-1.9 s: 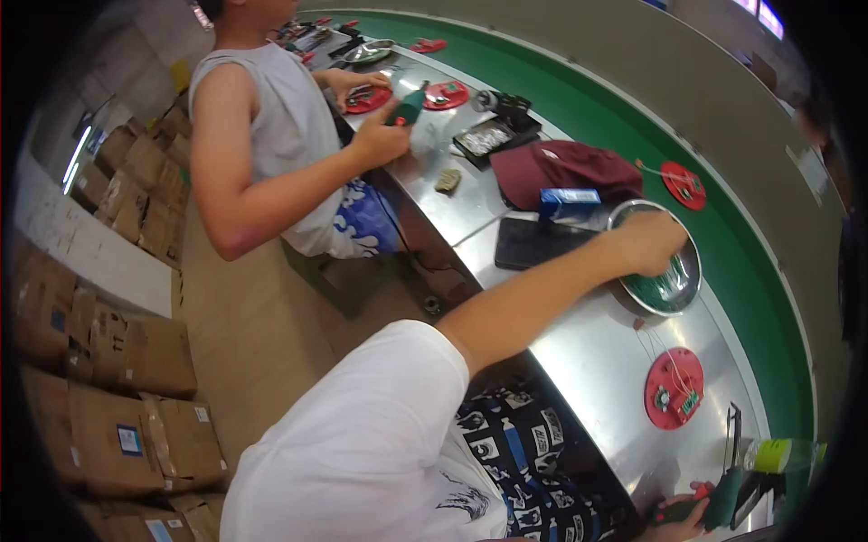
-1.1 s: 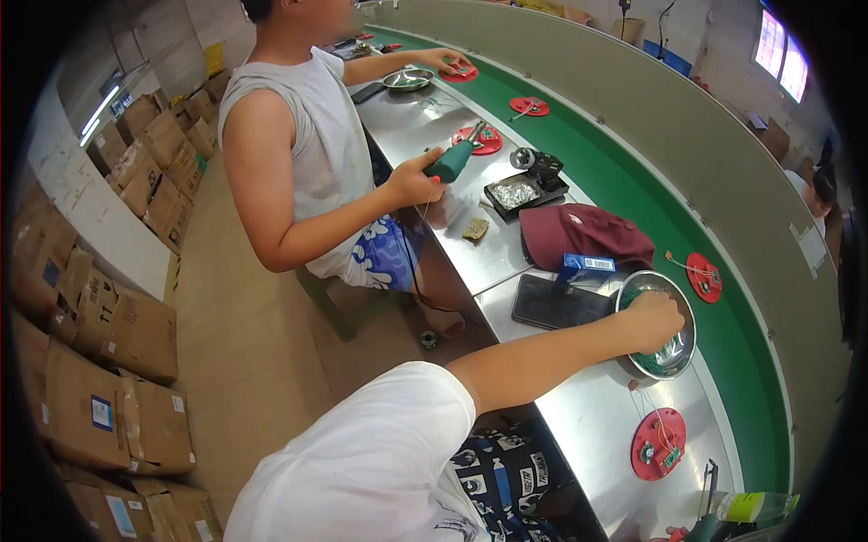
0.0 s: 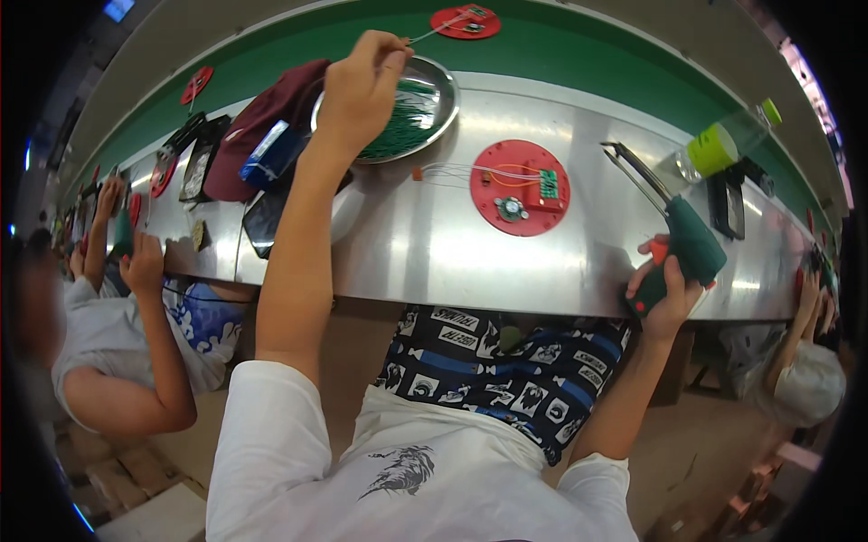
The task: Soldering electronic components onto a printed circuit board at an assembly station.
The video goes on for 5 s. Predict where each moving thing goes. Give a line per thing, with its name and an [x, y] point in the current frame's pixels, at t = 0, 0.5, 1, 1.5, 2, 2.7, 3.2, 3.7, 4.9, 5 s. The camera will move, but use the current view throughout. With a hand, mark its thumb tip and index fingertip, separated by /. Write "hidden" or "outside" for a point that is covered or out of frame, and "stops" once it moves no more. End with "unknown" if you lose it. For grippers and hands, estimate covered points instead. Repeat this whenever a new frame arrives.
green soldering gun: [685, 241] [654, 266] [647, 260] [663, 259] [667, 260] [662, 260] [668, 256] [697, 260] [720, 296] [721, 294]
red disc with circuit board: [465, 22] hidden hidden hidden hidden hidden hidden hidden [632, 69] [633, 67]
short green wire: [406, 50] [468, 110] [526, 180] [528, 179] [528, 180] [530, 181] [529, 180] [530, 181] hidden hidden
left hand: [398, 52]/[396, 45] [527, 183]/[531, 176] [521, 186]/[521, 178] [521, 184]/[521, 175] [519, 185]/[523, 175] [515, 188]/[524, 177] [514, 189]/[523, 179] [512, 192]/[520, 181] [639, 73]/[620, 61] [639, 70]/[621, 61]
right hand: [671, 255]/[664, 232] [636, 290]/[634, 261] [626, 287]/[623, 269] [645, 283]/[643, 248] [649, 287]/[649, 248] [637, 292]/[645, 253] [650, 284]/[651, 242] [683, 276]/[670, 250] [708, 295]/[698, 271] [708, 296]/[698, 272]

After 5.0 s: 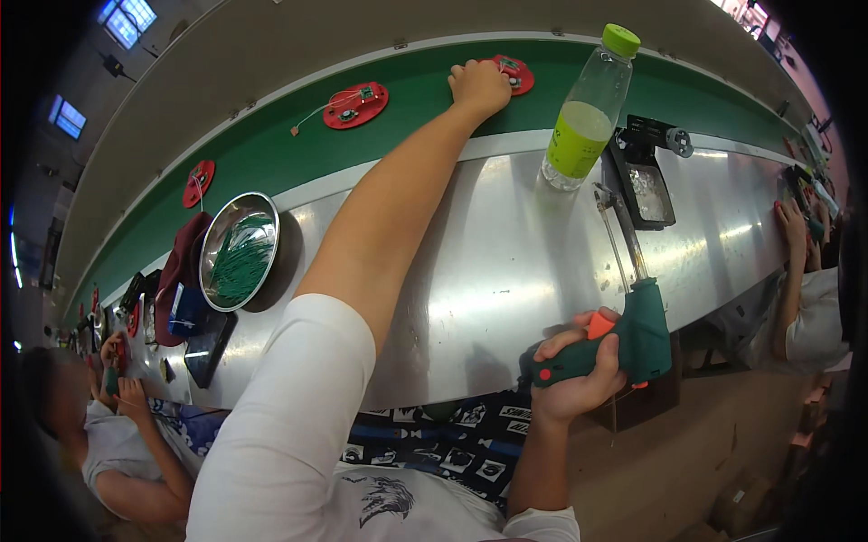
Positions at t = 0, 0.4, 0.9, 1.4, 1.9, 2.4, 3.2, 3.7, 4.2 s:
green soldering gun: [640, 329] [641, 329] [645, 313] [643, 313] [633, 303] [627, 301] [595, 312] [488, 358] [488, 341]
red disc with circuit board: [510, 75] [436, 137] [324, 315] [308, 313] stops
short green wire: hidden hidden hidden hidden [244, 221] [224, 211] [339, 308] [348, 300] [347, 299]
left hand: [511, 77]/[491, 76] [423, 110]/[415, 116] [339, 287]/[330, 288] [260, 253]/[258, 246] [239, 229]/[239, 221] [222, 217]/[223, 208] [336, 320]/[336, 311] [342, 314]/[339, 310] [344, 313]/[338, 309]
right hand: [619, 338]/[602, 310] [622, 332]/[602, 308] [624, 321]/[605, 296] [625, 317]/[603, 301] [615, 314]/[599, 293] [603, 311]/[592, 289] [564, 336]/[563, 301] [471, 387]/[465, 355] [473, 380]/[471, 337]

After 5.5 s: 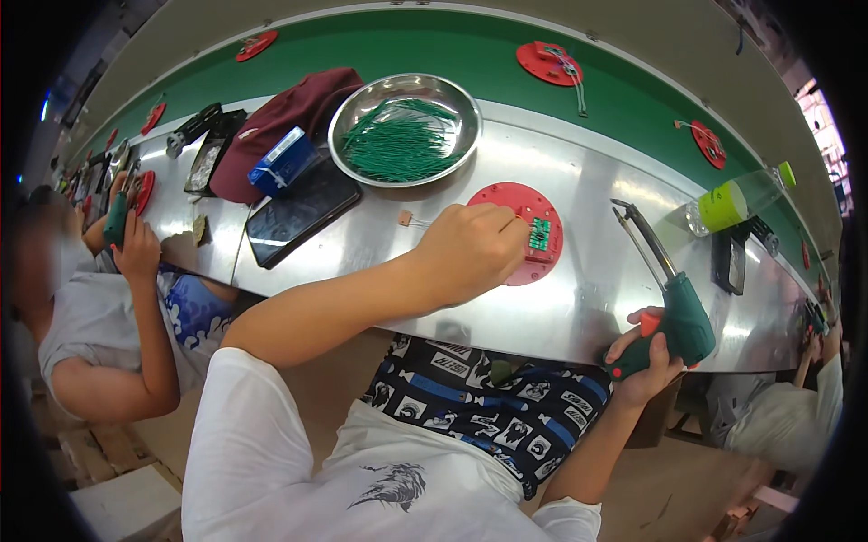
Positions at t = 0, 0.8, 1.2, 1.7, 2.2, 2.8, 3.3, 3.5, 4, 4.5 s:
green soldering gun: [684, 314] [689, 306] [677, 318] [643, 321] [633, 307] [684, 315] [696, 316] [701, 325] [721, 345] [717, 389]
red disc with circuit board: [517, 233] [517, 233] [517, 233] [517, 233] [517, 233] [517, 233] [517, 233] [517, 233] [562, 221] [634, 85]
short green wire: [529, 232] hidden hidden [522, 216] [522, 213] [521, 214] [520, 212] [518, 212] hidden hidden
left hand: [517, 243]/[512, 238] [526, 231]/[519, 218] [508, 204]/[515, 185] [507, 228]/[514, 218] [505, 229]/[511, 218] [503, 236]/[509, 222] [508, 227]/[510, 219] [507, 224]/[510, 216] [513, 215]/[527, 176] [643, 107]/[655, 85]
right hand: [661, 333]/[654, 307] [671, 321]/[650, 306] [650, 332]/[654, 301] [613, 343]/[618, 315] [609, 333]/[607, 314] [660, 333]/[667, 299] [676, 328]/[672, 305] [680, 339]/[679, 310] [702, 349]/[696, 323] [704, 388]/[703, 356]

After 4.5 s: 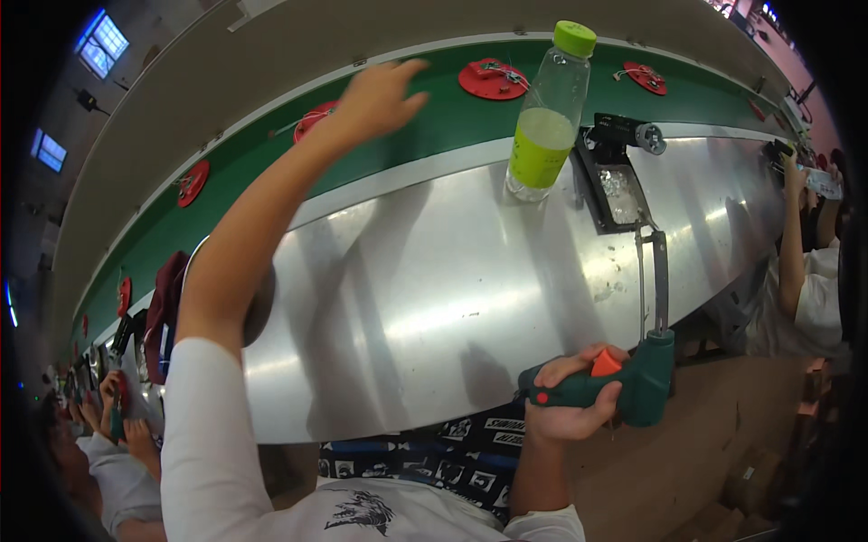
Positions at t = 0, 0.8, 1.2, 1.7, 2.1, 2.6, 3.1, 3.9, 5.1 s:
green soldering gun: [647, 377] [650, 346] [649, 340] [655, 329] [658, 329] [643, 320] [639, 324] [607, 331] [439, 336]
red disc with circuit board: [492, 80] [403, 190] [349, 342] [319, 355] [319, 355] [319, 355] [319, 355] [302, 321] [302, 320]
short green wire: hidden hidden hidden hidden hidden hidden [205, 273] hidden [310, 311]
left hand: [421, 98]/[423, 65] [377, 189]/[365, 188] [318, 338]/[319, 327] [231, 286]/[229, 284] [208, 268]/[210, 258] [211, 282]/[215, 272] [202, 285]/[203, 273] [291, 317]/[285, 307] [307, 325]/[303, 320]
right hand: [622, 386]/[609, 343] [635, 348]/[605, 319] [630, 339]/[605, 315] [635, 331]/[607, 310] [637, 329]/[609, 307] [629, 324]/[608, 302] [618, 334]/[597, 309] [578, 353]/[568, 316] [431, 375]/[422, 354]

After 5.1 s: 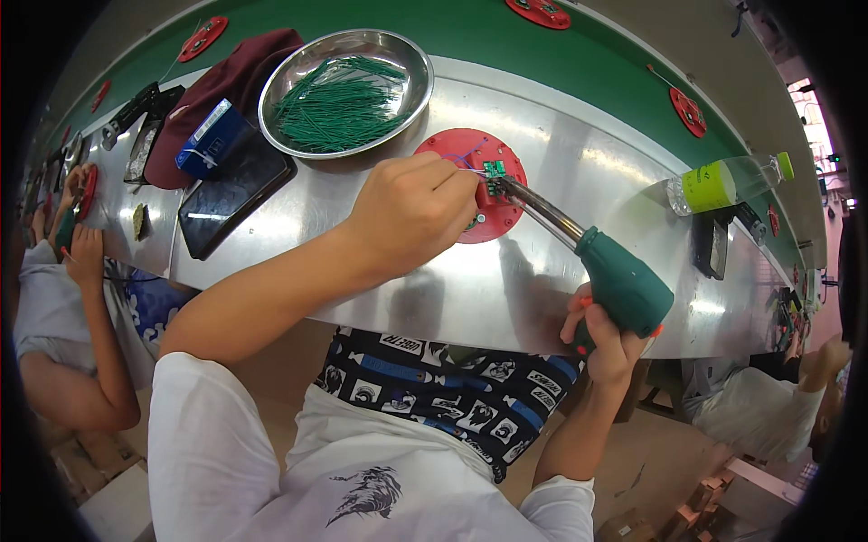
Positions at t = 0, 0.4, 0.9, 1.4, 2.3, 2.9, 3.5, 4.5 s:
green soldering gun: [618, 276] [641, 274] [629, 277] [623, 281] [638, 276] [672, 300] [695, 367] [703, 346]
red disc with circuit board: [475, 184] [475, 184] [475, 184] [475, 184] [475, 184] [490, 188] [628, 60] [628, 60]
red disc with circuit board: [538, 11] [538, 11] [538, 11] [538, 11] [538, 11] [538, 11] [538, 11] [529, 234]
left hand: [461, 193]/[468, 185] [468, 192]/[460, 192] [466, 192]/[464, 188] [462, 189]/[470, 180] [462, 186]/[469, 178] [468, 176]/[476, 153] [622, 56]/[630, 38] [526, 208]/[508, 191]
right hand: [589, 307]/[587, 284] [612, 303]/[617, 257] [601, 309]/[608, 264] [589, 313]/[593, 276] [604, 308]/[614, 257] [640, 317]/[654, 277] [678, 366]/[671, 337] [689, 342]/[681, 313]

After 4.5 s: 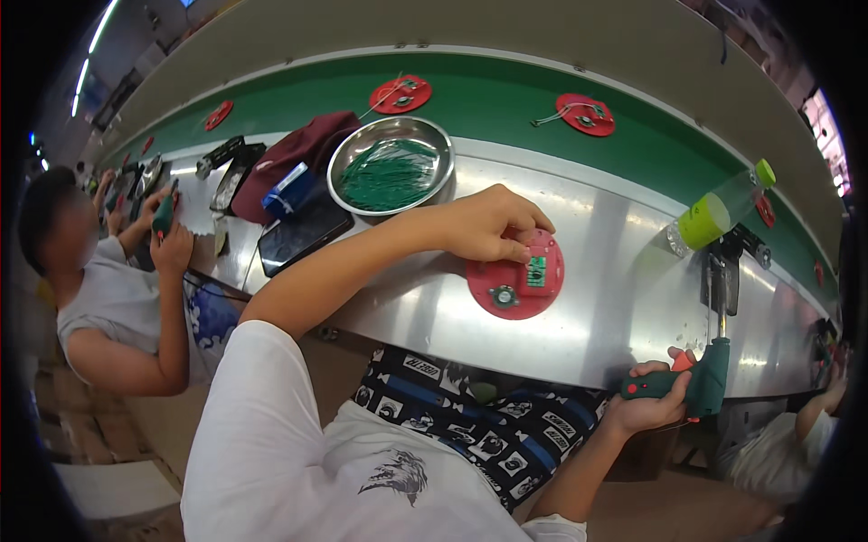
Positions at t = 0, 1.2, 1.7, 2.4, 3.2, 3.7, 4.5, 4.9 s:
green soldering gun: [707, 377] [678, 333] [654, 348] [584, 382] [630, 363] [650, 344] [636, 346] [603, 351]
red disc with circuit board: [515, 271] [466, 258] stops
short green wire: hidden [400, 141] [427, 191] [468, 269] [473, 270] [469, 270] [450, 199] [485, 246]
left hand: [525, 257]/[511, 244] [392, 145]/[397, 139] [435, 237]/[434, 231] [444, 275]/[443, 275] [450, 280]/[442, 278] [443, 280]/[444, 276] [443, 216]/[447, 204] [470, 250]/[477, 243]
right hand: [690, 373]/[683, 348] [659, 343]/[653, 321] [619, 362]/[631, 325] [552, 393]/[566, 364] [595, 386]/[603, 349] [624, 365]/[618, 334] [604, 364]/[610, 330] [570, 370]/[581, 333]

